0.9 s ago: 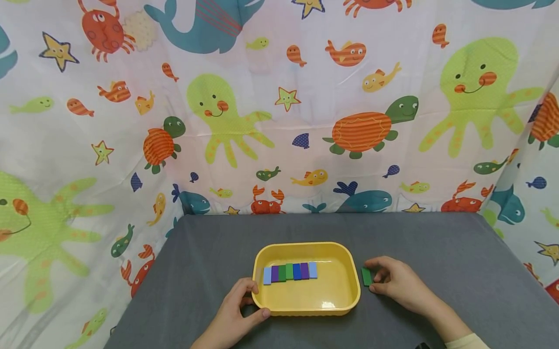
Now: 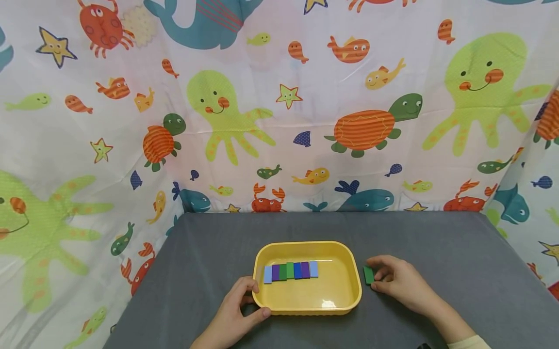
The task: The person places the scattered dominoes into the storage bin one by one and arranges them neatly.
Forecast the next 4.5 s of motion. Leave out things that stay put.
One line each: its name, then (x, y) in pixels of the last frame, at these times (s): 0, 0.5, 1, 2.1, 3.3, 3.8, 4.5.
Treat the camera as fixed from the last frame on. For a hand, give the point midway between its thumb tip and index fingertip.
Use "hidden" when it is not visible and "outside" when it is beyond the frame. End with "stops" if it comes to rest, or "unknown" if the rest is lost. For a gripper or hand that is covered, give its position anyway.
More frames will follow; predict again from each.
green domino: (369, 275) (370, 271) (369, 264) (353, 255) (331, 254) (325, 257) (318, 259)
right hand: (368, 273) (370, 270) (369, 262) (354, 253) (332, 253) (327, 256) (321, 258)

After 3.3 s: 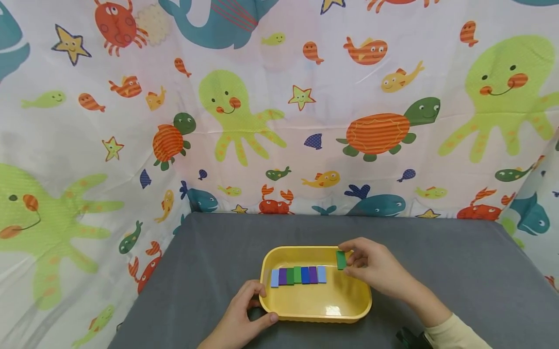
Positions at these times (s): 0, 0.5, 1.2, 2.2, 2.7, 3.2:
green domino: (341, 260) (335, 262) (328, 265) (329, 272) stops
right hand: (342, 259) (336, 261) (330, 264) (330, 272) stops

